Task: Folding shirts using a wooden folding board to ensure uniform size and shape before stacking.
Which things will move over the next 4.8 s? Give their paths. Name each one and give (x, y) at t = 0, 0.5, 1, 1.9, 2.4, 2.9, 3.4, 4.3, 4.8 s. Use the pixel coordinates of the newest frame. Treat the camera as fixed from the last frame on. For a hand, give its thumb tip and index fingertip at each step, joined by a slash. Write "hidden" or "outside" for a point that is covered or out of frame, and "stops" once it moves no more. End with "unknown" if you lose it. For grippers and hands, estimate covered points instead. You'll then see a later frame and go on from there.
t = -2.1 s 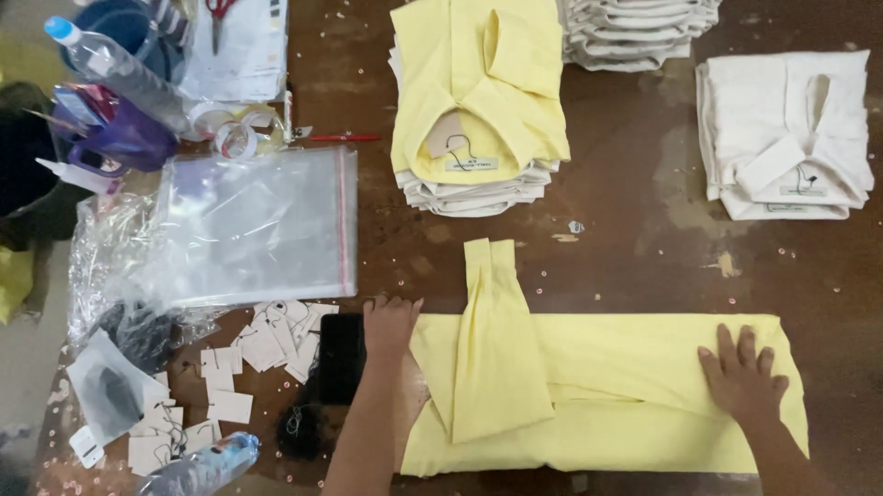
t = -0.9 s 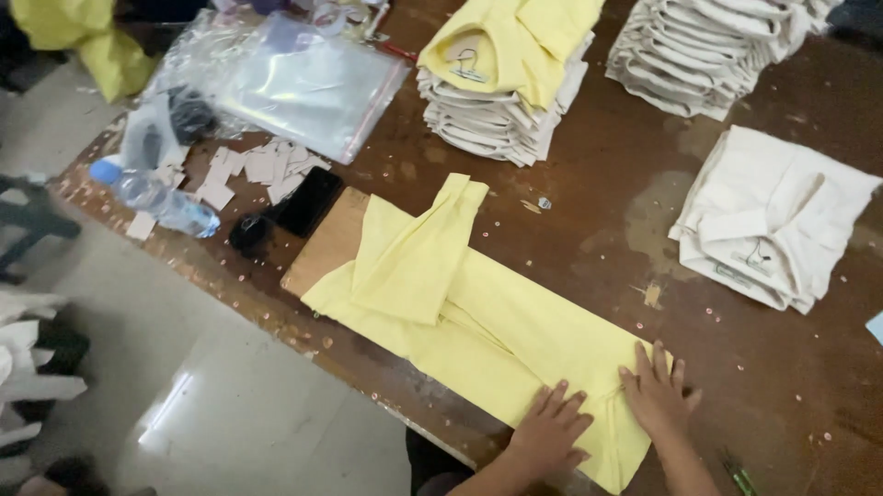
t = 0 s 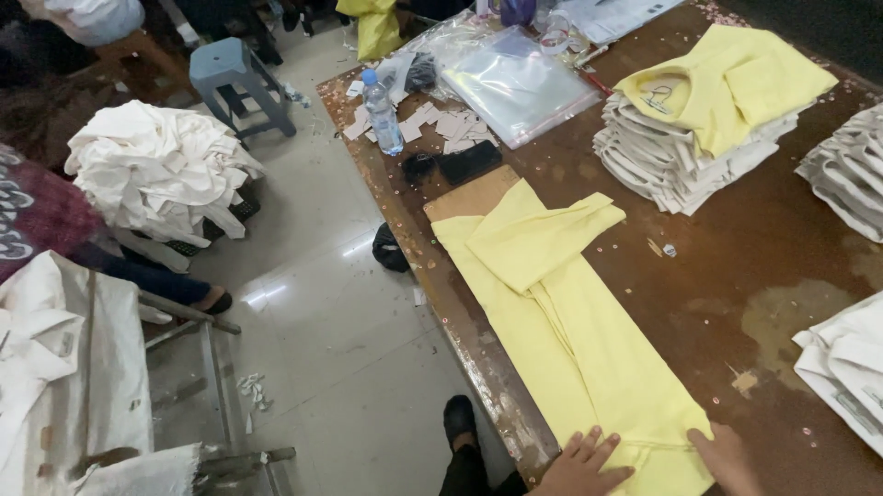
yellow shirt: (568, 338) (550, 312) (553, 314) (511, 246) (494, 222) (494, 236) (505, 296) (516, 295) (516, 302)
wooden folding board: (472, 198) (472, 198) (472, 198) (472, 198) (472, 198) (471, 190) (543, 358) (551, 361) (599, 365)
left hand: outside/(633, 471) (554, 406)/(555, 410) (540, 401)/(539, 392) (476, 264)/(488, 268) (434, 210)/(429, 227) (432, 212)/(428, 216) (447, 354)/(458, 352) (469, 333)/(476, 338) (469, 337)/(453, 331)
right hand: (694, 434)/(698, 446) (632, 366)/(629, 365) (631, 448)/(620, 412) (516, 235)/(528, 247) (473, 182)/(475, 177) (530, 213)/(541, 217) (565, 285)/(548, 280) (541, 369)/(542, 369) unknown

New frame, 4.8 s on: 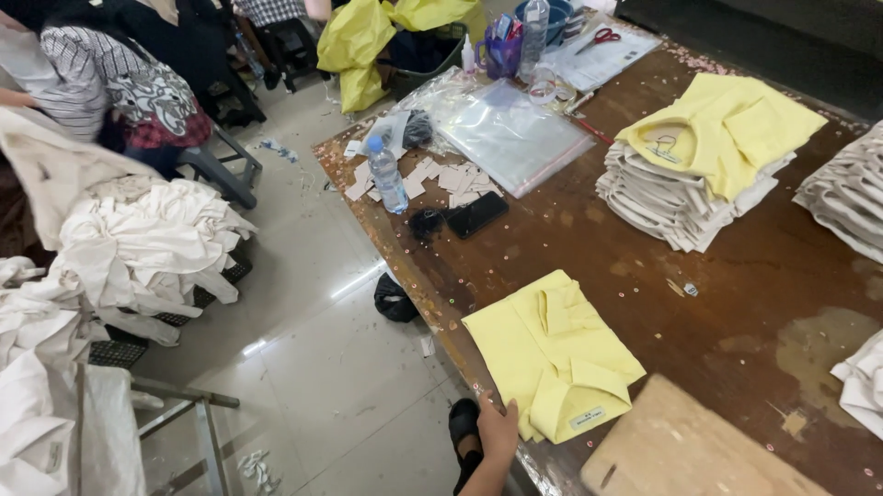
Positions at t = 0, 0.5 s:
wooden folding board: (655, 418) (723, 421)
left hand: (511, 400)/(490, 392) (497, 381)/(492, 387)

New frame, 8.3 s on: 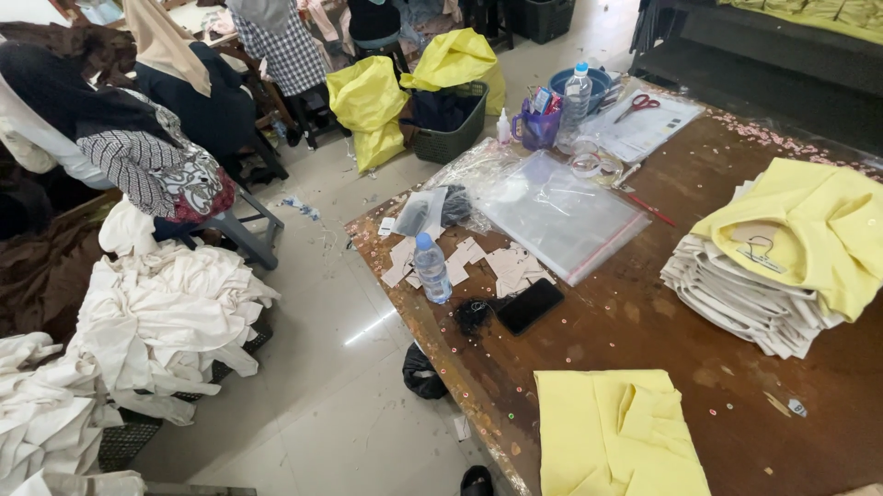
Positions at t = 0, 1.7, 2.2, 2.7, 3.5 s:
yellow shirt: (614, 438) hidden (619, 394) (621, 376) (624, 453)

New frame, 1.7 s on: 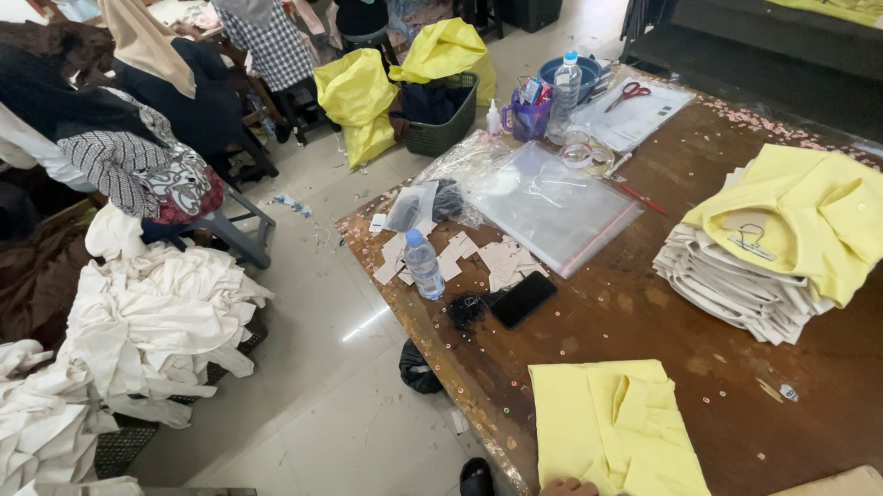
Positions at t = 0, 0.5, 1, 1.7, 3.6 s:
yellow shirt: hidden (613, 376) (615, 358) (619, 434) (625, 409)

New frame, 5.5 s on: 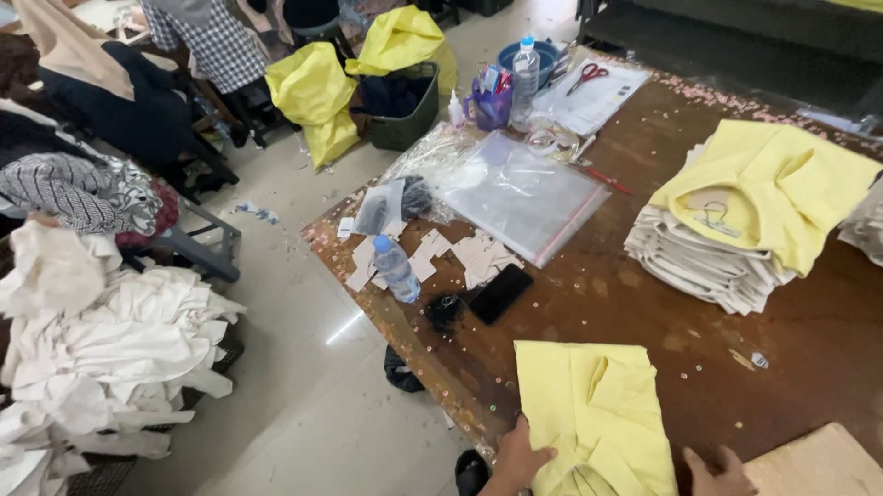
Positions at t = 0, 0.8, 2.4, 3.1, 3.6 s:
yellow shirt: (590, 420) (648, 353) (751, 181) stops
left hand: (553, 451)/(537, 429) (628, 331)/(628, 315) outside/(569, 471) outside outside
right hand: (688, 450)/(713, 446) (707, 345)/(703, 339) (600, 472)/(600, 444) outside outside

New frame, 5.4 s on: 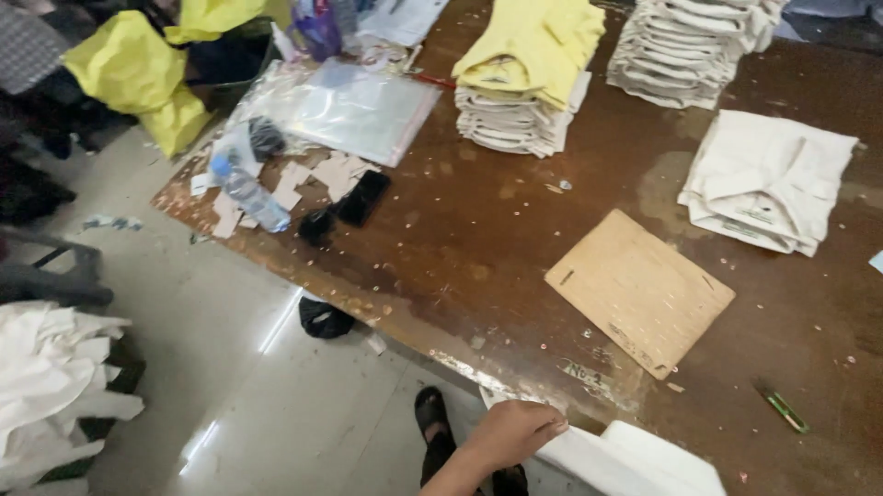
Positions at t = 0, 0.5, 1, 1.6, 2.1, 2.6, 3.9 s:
wooden folding board: (639, 292) (639, 292) (639, 292) (639, 292) (717, 316) (619, 252) (420, 252)
white shirt: (621, 462) (565, 305) (509, 300) (542, 274) (538, 266) (474, 249) (495, 259)
left hand: (560, 426)/(561, 430) (383, 340)/(380, 347) (446, 266)/(453, 245) (516, 259)/(524, 236) (546, 300)/(561, 276) (382, 282)/(384, 272) (350, 251)/(352, 240)

